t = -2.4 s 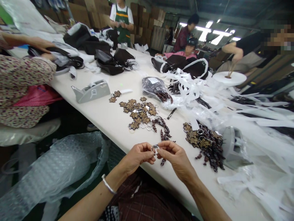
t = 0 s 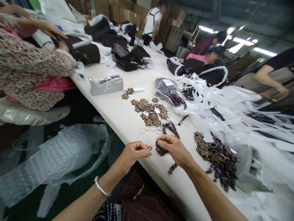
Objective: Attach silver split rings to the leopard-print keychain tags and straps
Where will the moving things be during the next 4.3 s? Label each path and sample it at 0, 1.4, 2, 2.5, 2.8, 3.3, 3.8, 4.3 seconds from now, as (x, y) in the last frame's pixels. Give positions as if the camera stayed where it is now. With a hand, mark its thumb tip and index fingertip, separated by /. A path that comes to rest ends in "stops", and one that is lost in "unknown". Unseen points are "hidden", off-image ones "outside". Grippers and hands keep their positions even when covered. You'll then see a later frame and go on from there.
silver split ring: (150, 149) (166, 163) (166, 165) (166, 166) (167, 168) (167, 166) (166, 168) (166, 169)
leopard-print keychain tag: (161, 148) (177, 177) (174, 180) (175, 178) (175, 180) (175, 181) (175, 182) (168, 170)
dark brown keychain strap: hidden hidden hidden hidden hidden hidden (181, 153) (179, 161)
left hand: (151, 153)/(149, 154) (164, 167)/(166, 171) (164, 168)/(167, 172) (165, 170)/(168, 172) (164, 170)/(168, 173) (164, 169)/(167, 173) (165, 173)/(167, 176) (166, 172)/(165, 173)
right hand: (158, 141)/(157, 140) (171, 165)/(171, 165) (169, 166)/(168, 167) (171, 171)/(168, 171) (171, 170)/(169, 171) (171, 169)/(170, 170) (170, 170)/(170, 170) (181, 146)/(179, 149)

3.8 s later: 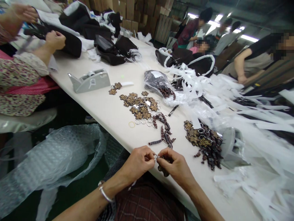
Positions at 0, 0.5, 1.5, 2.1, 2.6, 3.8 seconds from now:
silver split ring: (155, 157) (155, 158) (153, 148) (155, 154) (161, 157) (203, 130)
leopard-print keychain tag: (164, 168) (156, 158) hidden hidden (161, 160) (191, 144)
dark brown keychain strap: (168, 141) (167, 149) (163, 158) (166, 165) (175, 168) hidden
silver split ring: hidden hidden hidden hidden (139, 122) (132, 120)
left hand: (153, 161)/(154, 164) (154, 160)/(153, 161) (152, 152)/(152, 155) (152, 158)/(155, 162) (160, 162)/(160, 165) (131, 119)/(134, 118)
right hand: (158, 158)/(159, 158) (169, 134)/(168, 137) (157, 150)/(153, 148) (160, 154)/(155, 151) (165, 156)/(162, 153) (164, 155)/(162, 156)

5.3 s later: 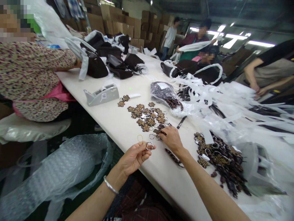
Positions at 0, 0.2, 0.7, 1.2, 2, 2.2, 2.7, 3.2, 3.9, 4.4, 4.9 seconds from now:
silver split ring: (150, 146) (152, 148) (165, 160) (175, 174) (166, 170) (167, 173) (165, 173) (172, 179) (175, 181) (171, 180) (168, 180)
leopard-print keychain tag: (159, 130) (166, 135) (169, 157) (174, 166) (178, 170) (179, 177) (182, 185) (181, 192) (175, 197) (173, 193) hidden
left hand: (147, 144)/(149, 145) (150, 146)/(151, 148) (164, 156)/(161, 159) (165, 173)/(172, 169) (163, 165)/(160, 164) (164, 166)/(161, 166) (164, 172)/(163, 170) (168, 176)/(166, 174) (169, 176)/(173, 177) (166, 176)/(171, 178) (162, 176)/(165, 180)
right hand: (160, 133)/(160, 133) (168, 138)/(168, 140) (172, 159)/(174, 160) (176, 168)/(175, 165) (178, 167)/(177, 170) (180, 169)/(179, 173) (181, 173)/(179, 171) (177, 178)/(178, 177) (174, 182)/(175, 182) (173, 182)/(171, 181) (170, 184)/(165, 183)

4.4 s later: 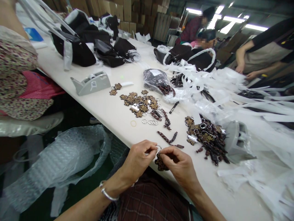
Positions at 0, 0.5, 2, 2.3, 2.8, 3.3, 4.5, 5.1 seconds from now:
silver split ring: (158, 149) (156, 151) (152, 144) (152, 144) (156, 145) hidden hidden hidden
dark brown keychain strap: (166, 140) (166, 140) (161, 145) (160, 149) (165, 162) hidden hidden hidden
pile of leopard-print tags: (140, 103) (140, 103) (140, 103) (140, 103) (140, 103) (140, 103) (145, 107) (143, 107)
left hand: (155, 150)/(160, 151) (152, 151)/(156, 155) (148, 143)/(152, 145) (149, 144)/(153, 145) (154, 144)/(157, 147) (136, 122)/(139, 118) (144, 96)/(145, 97) (161, 105)/(161, 103)
right hand: (162, 154)/(161, 154) (159, 157)/(155, 157) (156, 145)/(156, 143) (154, 146)/(153, 147) (155, 147)/(153, 142) unknown

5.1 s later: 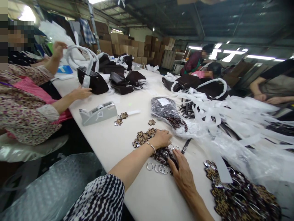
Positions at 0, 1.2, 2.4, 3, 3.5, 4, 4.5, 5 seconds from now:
dark brown keychain strap: hidden hidden hidden hidden (180, 171) outside outside hidden
small white paper strip: (134, 112) (134, 112) (139, 120) (147, 116) stops
pile of leopard-print tags: (149, 141) (148, 146) (148, 146) (149, 151) (150, 146) (148, 154) stops
leopard-print keychain tag: (118, 122) (120, 125) (116, 129) stops
leopard-print keychain tag: (124, 115) (124, 115) (128, 125) stops
left hand: (171, 142)/(171, 139) (118, 127)/(126, 121) (143, 129)/(145, 127) (155, 132)/(160, 132) (152, 162)/(157, 158) (141, 167)/(145, 158) (137, 155)/(140, 155) (155, 191)/(150, 179)
right hand: (170, 160)/(173, 150) (171, 160)/(172, 153) (171, 160)/(171, 154) (171, 160)/(171, 154) (171, 163)/(170, 161) (186, 192)/(185, 185) (183, 204)/(184, 194) (175, 218)/(173, 201)

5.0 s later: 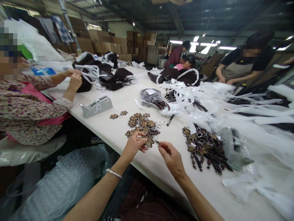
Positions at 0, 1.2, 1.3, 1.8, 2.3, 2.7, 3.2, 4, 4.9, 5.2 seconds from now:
silver split ring: hidden hidden hidden (154, 148) (155, 152) (154, 155) (152, 168) (145, 162) (148, 162) (150, 161)
leopard-print keychain tag: (149, 142) (155, 156) (155, 156) (155, 156) (155, 156) (155, 156) (155, 156) (158, 155) (164, 157) (168, 162)
left hand: (148, 138)/(145, 136) (144, 140)/(144, 142) (144, 140)/(145, 143) (152, 146)/(151, 149) (154, 151)/(152, 154) (154, 155)/(151, 157) (151, 173)/(156, 175) (146, 166)/(144, 167) (149, 167)/(147, 167) (151, 167)/(149, 168)
right hand: (160, 147)/(160, 143) (161, 153)/(159, 150) (160, 153)/(159, 150) (159, 151)/(157, 148) (159, 154)/(157, 158) (158, 150)/(158, 157) (153, 163)/(153, 170) (161, 160)/(154, 154) (163, 162)/(162, 161) (163, 163)/(161, 165)

